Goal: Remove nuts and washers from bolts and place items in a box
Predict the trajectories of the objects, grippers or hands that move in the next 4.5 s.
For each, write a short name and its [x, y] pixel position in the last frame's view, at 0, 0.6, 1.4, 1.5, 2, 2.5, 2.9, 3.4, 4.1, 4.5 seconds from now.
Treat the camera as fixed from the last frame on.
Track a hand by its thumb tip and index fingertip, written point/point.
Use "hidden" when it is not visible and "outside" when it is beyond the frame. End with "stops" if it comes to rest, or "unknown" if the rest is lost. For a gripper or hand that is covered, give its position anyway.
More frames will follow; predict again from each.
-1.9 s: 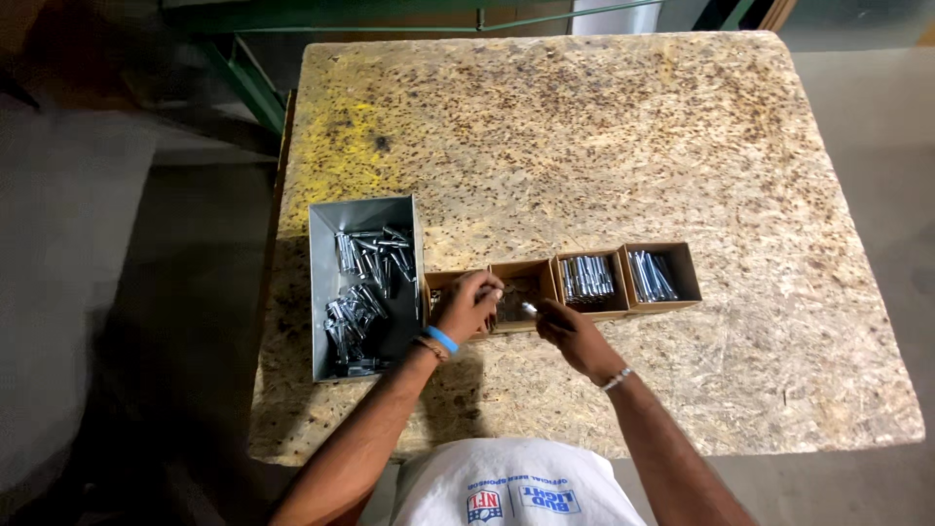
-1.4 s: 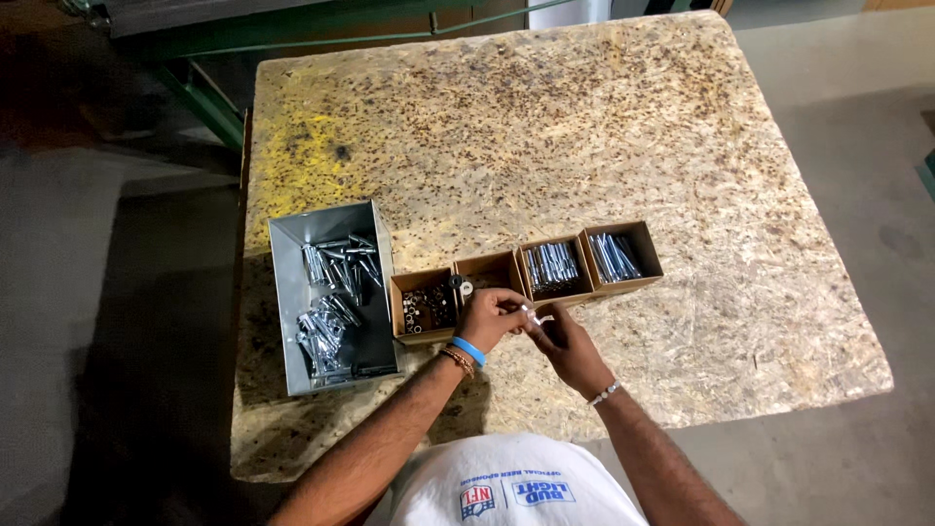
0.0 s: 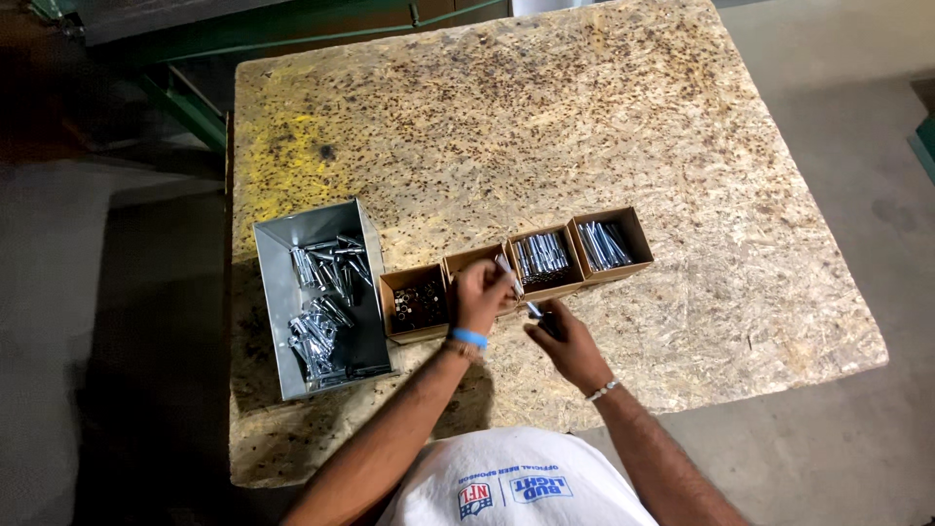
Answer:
steel threaded bolt: [536, 313] [617, 279] [607, 250] stops
steel anchor sleeve: [507, 272] [522, 248] hidden hidden hidden hidden hidden hidden hidden hidden
steel threaded bolt: hidden hidden hidden hidden hidden [385, 296] [433, 324] [440, 309] stops
left hand: [513, 274]/[506, 272] [523, 259]/[520, 256] [346, 322]/[336, 315] [359, 309]/[351, 303] [340, 271]/[341, 254] [386, 301]/[386, 289] [422, 317]/[422, 319] [427, 300]/[431, 312] [419, 289]/[420, 319] [421, 287]/[415, 324]
right hand: [523, 331]/[531, 317] [601, 276]/[612, 269] [532, 299]/[524, 269] [511, 315]/[498, 285] [482, 328]/[473, 313] [434, 330]/[417, 304] [441, 336]/[431, 335] [449, 316]/[433, 308] stops

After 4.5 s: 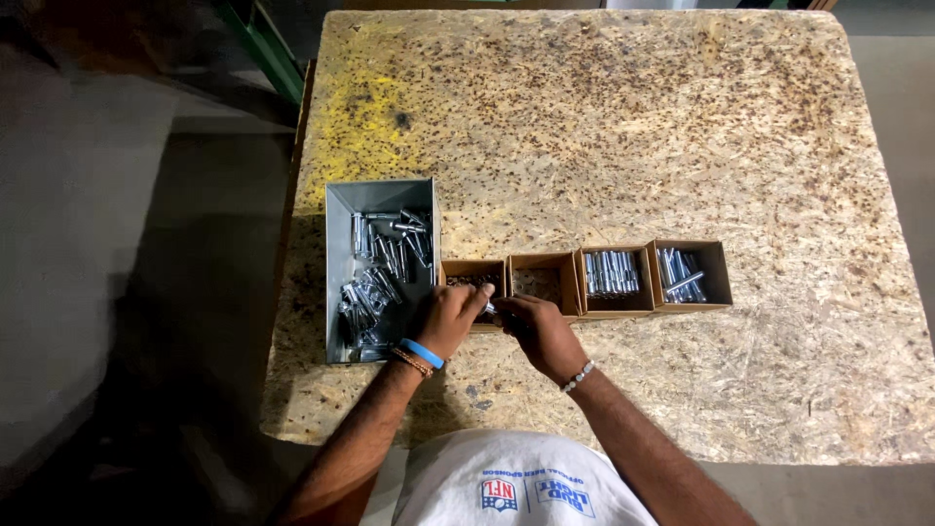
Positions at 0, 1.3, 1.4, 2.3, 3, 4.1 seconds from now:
steel threaded bolt: [492, 308] [508, 301] [527, 298] [611, 329] [695, 277] hidden
steel anchor sleeve: hidden hidden [525, 297] [579, 273] hidden hidden
left hand: [484, 283]/[468, 318] [482, 275]/[468, 301] [481, 289]/[467, 287] [586, 282]/[572, 293] [488, 265]/[484, 278] [417, 294]/[416, 300]
right hand: [500, 318]/[488, 306] [505, 313]/[505, 305] [525, 314]/[521, 298] [608, 345]/[609, 339] [689, 266]/[680, 263] [530, 323]/[524, 313]

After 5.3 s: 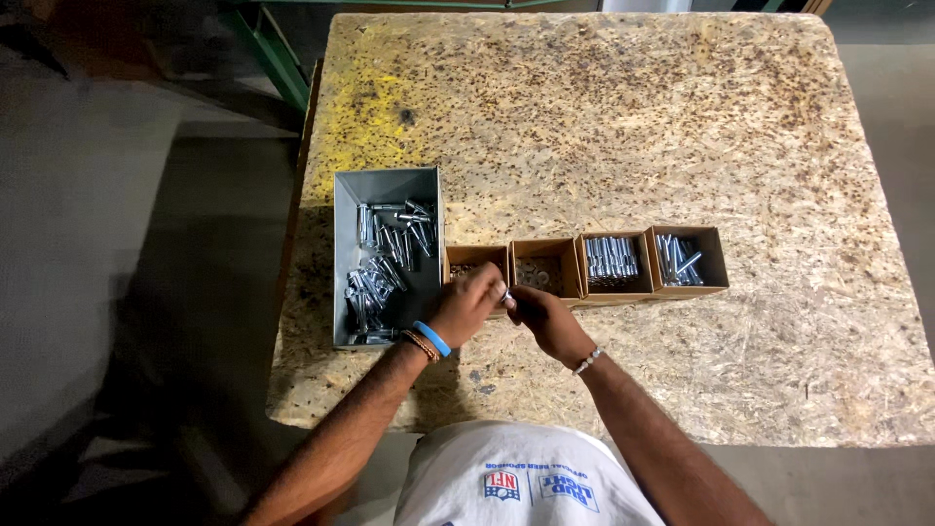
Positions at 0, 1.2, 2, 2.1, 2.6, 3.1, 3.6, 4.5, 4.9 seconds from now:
steel threaded bolt: [507, 297] [500, 287] [544, 286] [553, 297] [572, 317] [673, 292] [693, 260] hidden hidden
steel anchor sleeve: hidden hidden [543, 285] [550, 295] [564, 299] [616, 260] hidden hidden hidden
left hand: [509, 280]/[505, 295] [499, 277]/[490, 285] [486, 277]/[474, 268] [500, 283]/[490, 282] [563, 288]/[562, 282] [622, 250]/[615, 244] [520, 243]/[522, 234] [415, 254]/[415, 237] [414, 244]/[418, 245]
right hand: [501, 301]/[498, 309] [496, 298]/[492, 290] [535, 288]/[538, 288] [548, 295]/[551, 302] [563, 337]/[575, 318] [665, 304]/[671, 301] [689, 260]/[687, 249] [543, 303]/[533, 293] [568, 320]/[553, 305]

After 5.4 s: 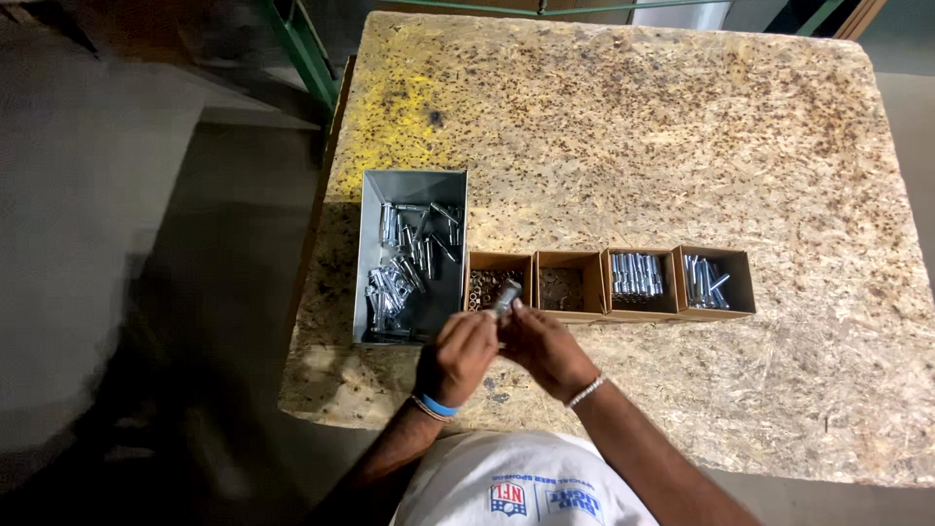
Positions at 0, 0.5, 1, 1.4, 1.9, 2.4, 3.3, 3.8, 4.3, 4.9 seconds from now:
steel threaded bolt: [505, 300] [522, 302] [529, 292] [525, 294] [527, 291] [581, 314] [635, 325] [706, 312] [718, 283] hidden
steel anchor sleeve: hidden hidden hidden hidden [529, 293] [581, 314] [631, 313] [644, 270] hidden hidden
left hand: [491, 329]/[496, 321] [514, 290]/[512, 296] [511, 265]/[498, 307] [513, 274]/[509, 285] [508, 278]/[500, 293] [507, 284]/[504, 275] [631, 317]/[629, 304] [655, 274]/[644, 257] [546, 244]/[547, 242] [420, 276]/[423, 268]
right hand: [516, 307]/[497, 315] [529, 308]/[519, 313] [537, 296]/[529, 304] [530, 296]/[522, 305] [534, 293]/[524, 298] [583, 307]/[577, 301] [621, 336]/[627, 328] [691, 330]/[696, 326] [728, 284]/[718, 277] [596, 296]/[583, 288]

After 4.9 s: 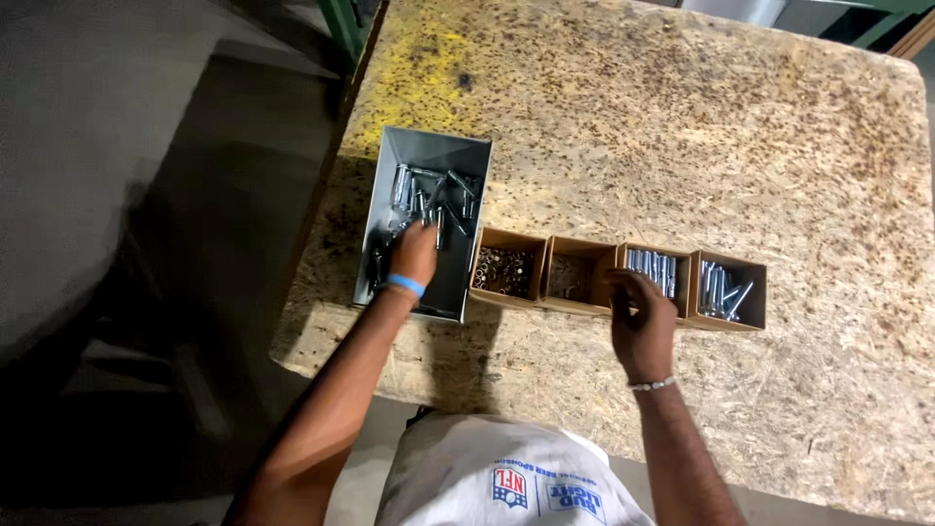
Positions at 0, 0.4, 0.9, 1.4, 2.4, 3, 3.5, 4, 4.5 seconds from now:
steel threaded bolt: hidden [429, 195] [534, 265] [545, 282] [556, 277] [554, 287] [551, 284] [564, 278] [576, 293]
left hand: [432, 244]/[436, 236] [439, 212]/[437, 215] [516, 296]/[516, 301] [539, 279]/[543, 272] [549, 260]/[530, 281] [555, 271]/[550, 280] [556, 255]/[531, 270] [529, 250]/[510, 252] [567, 293]/[552, 310]
right hand: [615, 289]/[602, 278] [559, 300]/[552, 285] [534, 268]/[523, 267] [545, 283]/[532, 289] [558, 280]/[545, 276] [548, 287]/[538, 287] [547, 289]/[540, 273] [565, 293]/[568, 270] [578, 315]/[576, 294]

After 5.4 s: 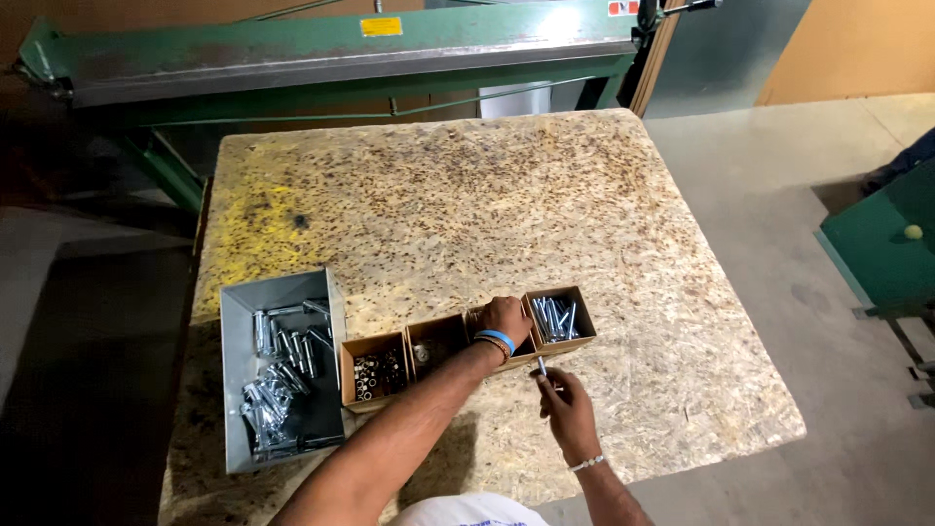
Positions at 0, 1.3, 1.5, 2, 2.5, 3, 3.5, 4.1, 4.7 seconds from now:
steel threaded bolt: [542, 368] [584, 304] hidden hidden hidden hidden hidden hidden hidden
steel threaded bolt: hidden hidden hidden hidden hidden hidden [318, 329] [403, 393] [408, 381]
left hand: [525, 319]/[516, 319] [498, 347]/[504, 284] [499, 347]/[501, 290] [474, 335]/[483, 293] [309, 382]/[301, 378] [327, 318]/[326, 301] [329, 324]/[321, 320] [384, 402]/[390, 395] [388, 364]/[385, 396]
right hand: [539, 378]/[529, 374] [572, 302]/[580, 294] [558, 314]/[562, 296] [522, 323]/[522, 306] [431, 382]/[425, 350] [433, 395]/[435, 366] [431, 397]/[431, 367] [412, 393]/[412, 405] [409, 381]/[403, 384]

